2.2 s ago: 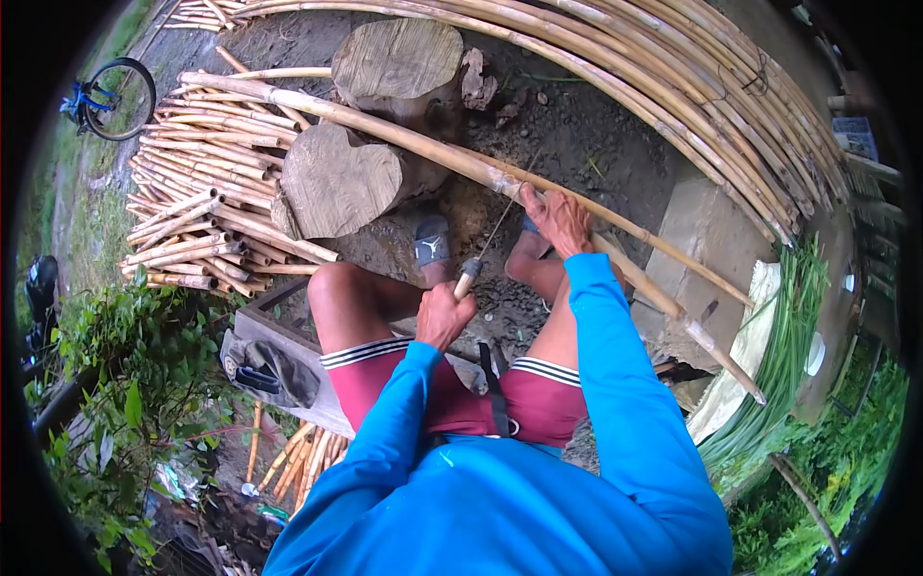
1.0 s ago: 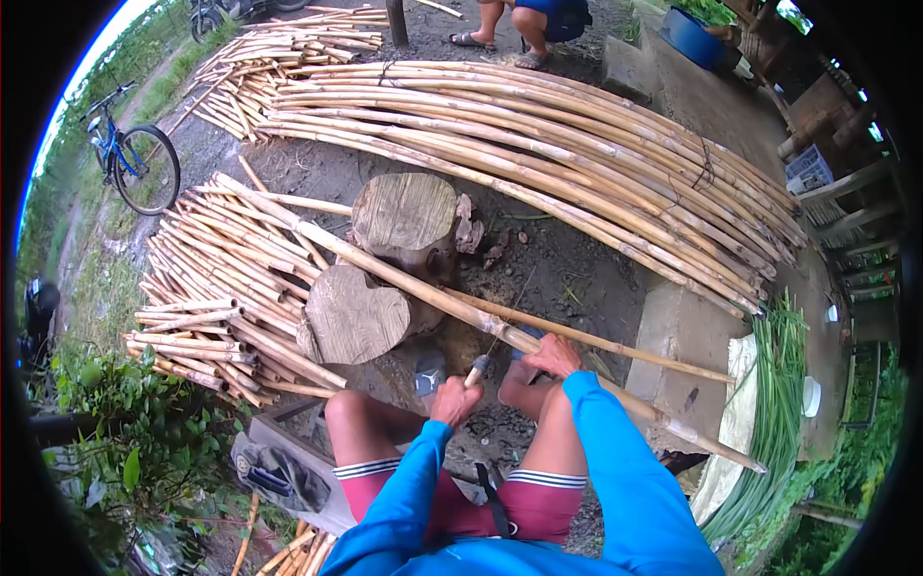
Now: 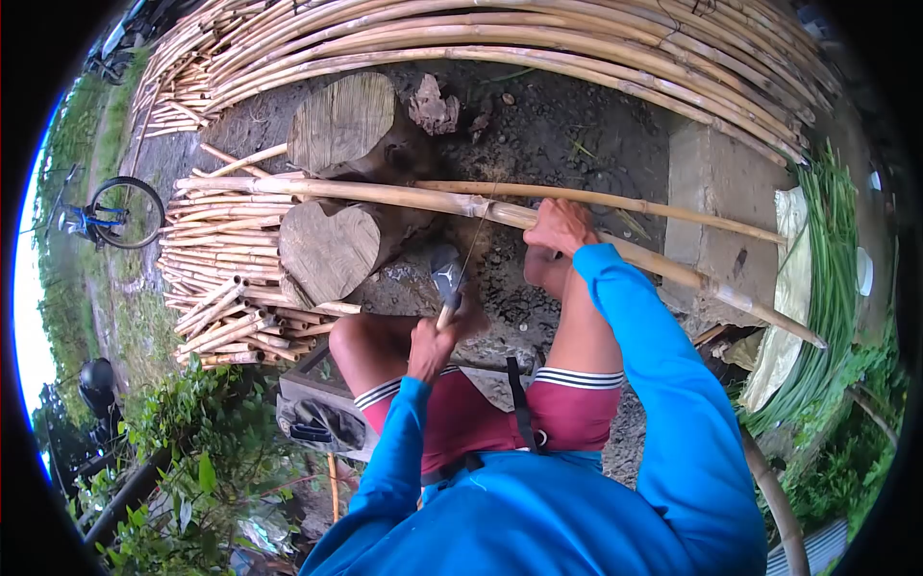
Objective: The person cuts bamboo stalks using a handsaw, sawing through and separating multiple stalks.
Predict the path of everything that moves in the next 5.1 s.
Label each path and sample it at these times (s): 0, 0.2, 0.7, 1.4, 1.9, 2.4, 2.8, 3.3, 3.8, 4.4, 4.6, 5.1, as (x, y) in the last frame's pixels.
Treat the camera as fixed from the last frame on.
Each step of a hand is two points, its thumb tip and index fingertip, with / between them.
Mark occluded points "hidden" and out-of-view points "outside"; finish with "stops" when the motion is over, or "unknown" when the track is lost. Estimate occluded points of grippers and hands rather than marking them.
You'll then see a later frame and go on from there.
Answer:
handsaw with wooden handle: (463, 271) (471, 248) (474, 239) (481, 216) (463, 260) (454, 295) (456, 285) (476, 218) (468, 252) (459, 293) (462, 256) (470, 241)
left hand: (458, 325)/(456, 325) (464, 298)/(460, 295) (466, 313)/(464, 300) (469, 286)/(470, 289) (456, 324)/(461, 314) (458, 331)/(450, 339) (461, 323)/(455, 321) (472, 298)/(467, 294) (467, 317)/(463, 311) (461, 332)/(454, 342) (465, 303)/(460, 313) (470, 288)/(463, 302)

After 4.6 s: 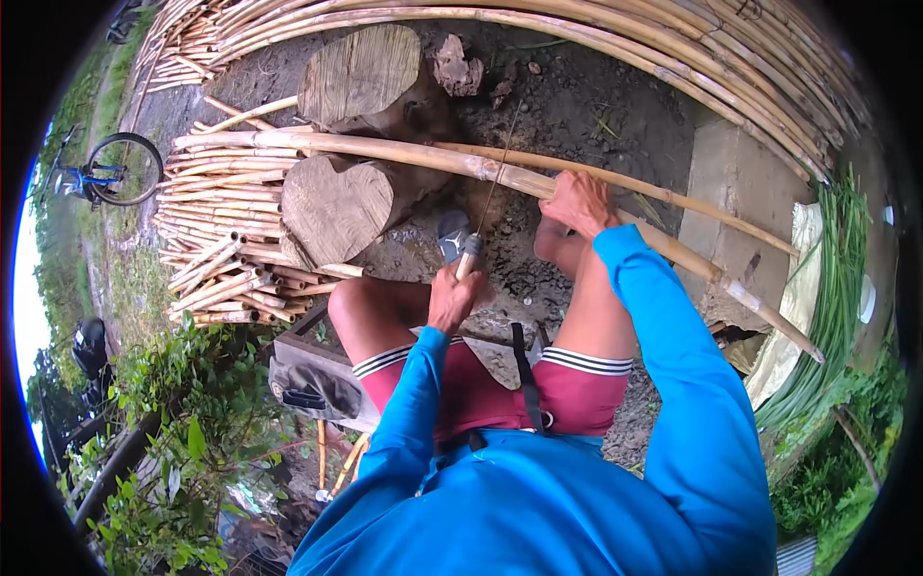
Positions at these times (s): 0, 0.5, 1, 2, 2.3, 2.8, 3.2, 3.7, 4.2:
handsaw with wooden handle: (480, 225) (489, 209) (481, 233) (489, 201) (477, 195) (475, 218) (481, 189) (485, 187) (462, 256)
left hand: (480, 275)/(472, 285) (485, 260)/(476, 273) (478, 279)/(471, 291) (485, 252)/(477, 260) (473, 254)/(464, 263) (476, 268)/(472, 279) (478, 246)/(469, 259) (483, 241)/(475, 253) (463, 300)/(456, 307)
right hand: (554, 202)/(564, 190) (546, 208)/(561, 199) (546, 209)/(569, 210) (545, 207)/(558, 199) (539, 195)/(553, 185) (534, 208)/(549, 197) (536, 202)/(550, 189) stops

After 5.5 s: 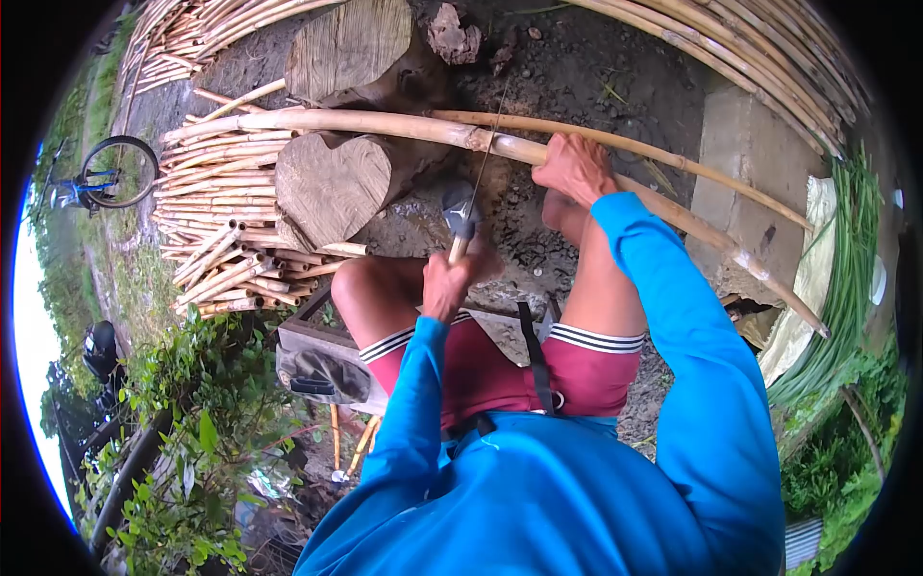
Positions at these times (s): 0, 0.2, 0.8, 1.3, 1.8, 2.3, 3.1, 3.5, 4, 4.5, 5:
handsaw with wooden handle: (472, 206) (479, 182) (484, 164) (479, 175) (467, 224) (462, 200) (444, 200) (440, 199) (441, 194) (464, 190) (472, 192)
long thick bamboo stalk: (485, 140) (485, 141) (484, 140) (484, 142) (488, 143) (479, 142) (471, 127) (457, 130) (469, 133) (483, 134) (484, 141)
left hand: (476, 250)/(473, 255) (476, 243)/(470, 248) (478, 224)/(472, 235) (477, 243)/(471, 248) (466, 276)/(456, 281) (469, 256)/(462, 268) (459, 250)/(454, 265) (456, 249)/(455, 263) (453, 243)/(455, 256) (469, 243)/(466, 251) (468, 237)/(468, 249)
right hand: (548, 166)/(558, 155) (547, 166)/(560, 156) (548, 166)/(559, 157) (549, 162)/(560, 153) (552, 168)/(560, 157) (538, 171)/(555, 154) (546, 161)/(570, 143) (544, 166)/(569, 135) (546, 176)/(571, 158) (547, 169)/(568, 154) (551, 184)/(568, 170)

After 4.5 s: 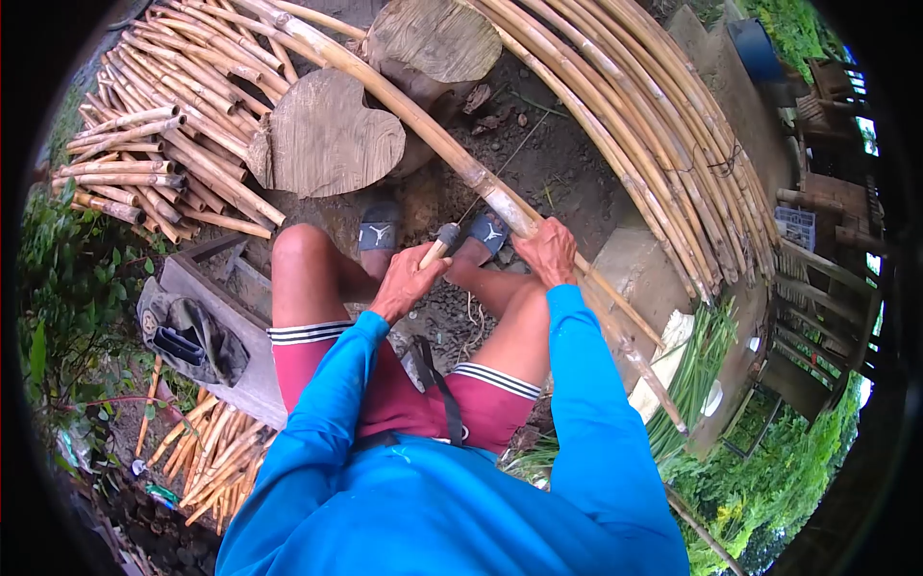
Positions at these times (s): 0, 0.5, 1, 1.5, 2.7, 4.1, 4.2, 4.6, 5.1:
handsaw with wooden handle: (464, 216) (465, 220) (468, 227) (473, 226) (451, 254) (439, 256) (433, 252) (443, 260) (462, 274)
long thick bamboo stalk: (480, 180) (475, 185) (479, 189) (484, 190) (481, 210) (481, 210) (480, 211) (473, 217) (502, 230)
left hand: (447, 260)/(432, 266) (445, 255)/(430, 265) (450, 259)/(431, 273) (454, 258)/(438, 279) (416, 287)/(395, 301) (400, 311)/(385, 312) (391, 309)/(373, 308) (410, 320)/(397, 322) (430, 329)/(412, 331)
right hand: (516, 233)/(534, 229) (510, 245)/(522, 240) (512, 249)/(522, 251) (521, 252)/(526, 252) (513, 274)/(528, 270) (521, 274)/(531, 267) (516, 275)/(527, 267) (508, 291)/(516, 286) (535, 306)/(539, 313)

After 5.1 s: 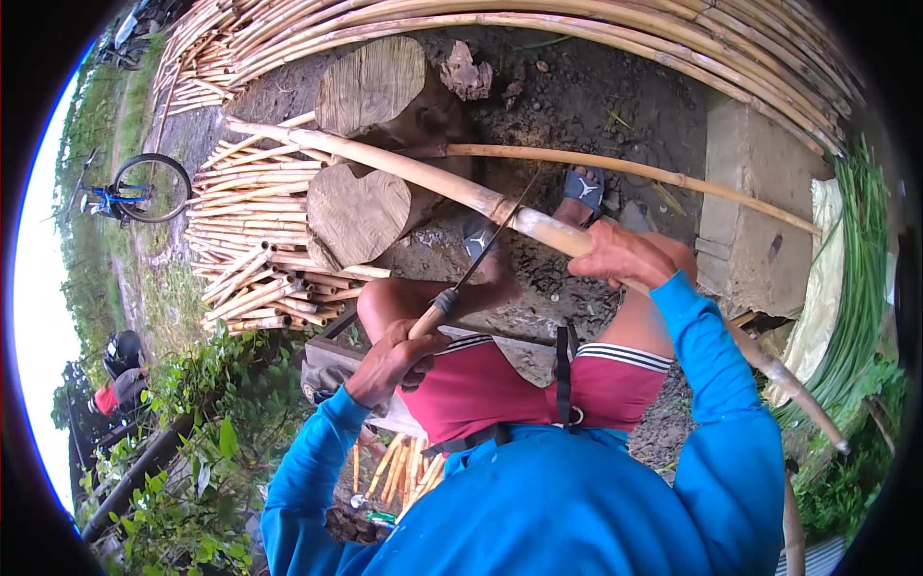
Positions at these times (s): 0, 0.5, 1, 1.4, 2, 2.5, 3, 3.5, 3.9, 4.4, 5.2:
handsaw with wooden handle: (463, 279) (489, 263) (484, 279) (490, 285) (512, 243) (504, 264) (514, 255) (489, 305) (500, 291) (474, 296) (534, 237)
long thick bamboo stalk: (503, 210) (520, 199) (522, 202) (521, 204) (519, 205) (521, 209) (520, 207) (518, 205) (529, 172) (528, 175) (541, 197)
left hand: (444, 340)/(433, 347) (480, 318)/(463, 326) (473, 340)/(456, 344) (483, 342)/(470, 347) (503, 298)/(493, 311) (497, 318)/(487, 325) (504, 324)/(493, 319) (481, 357)/(468, 365) (497, 348)/(489, 356) (480, 347)/(476, 359) (531, 283)/(524, 298)
right hand: (577, 269)/(597, 270) (585, 245)/(601, 242) (591, 252)/(610, 253) (589, 253)/(611, 254) (589, 252)/(603, 247) (590, 253)/(599, 247) (587, 256)/(600, 249) (582, 251)/(592, 236) (612, 213)/(628, 187) (611, 223)/(627, 200) (606, 238)/(621, 225)

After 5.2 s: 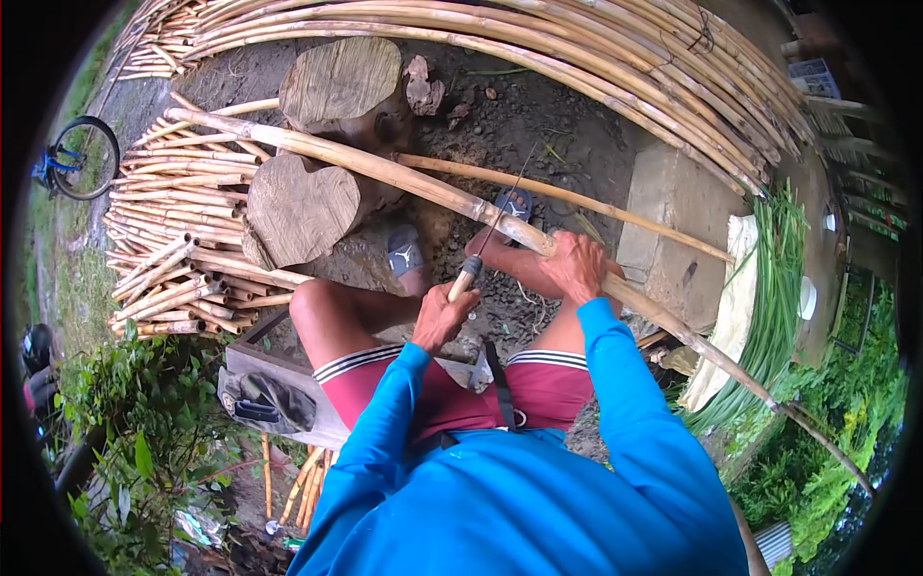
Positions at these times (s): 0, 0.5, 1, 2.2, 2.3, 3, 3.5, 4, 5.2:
handsaw with wooden handle: (482, 249) (480, 248) (482, 239) (483, 241) (492, 224) (450, 310) (413, 274) (500, 142) (459, 114)
long thick bamboo stalk: (487, 213) (486, 213) (484, 211) (488, 212) (487, 214) (487, 209) (476, 205) (500, 217) (462, 210)
left hand: (476, 292)/(466, 307) (472, 300)/(457, 313) (464, 304)/(450, 317) (471, 295)/(458, 306) (481, 277)/(465, 283) (439, 360)/(432, 359) (411, 337)/(406, 332) (473, 183)/(465, 177) (449, 177)/(435, 176)
right hand: (545, 255)/(559, 245) (548, 255)/(559, 245) (547, 257)/(558, 247) (546, 253)/(558, 245) (546, 254)/(559, 247) (545, 249)/(559, 242) (590, 268)/(577, 248) (668, 322)/(674, 318) (818, 361)/(797, 367)

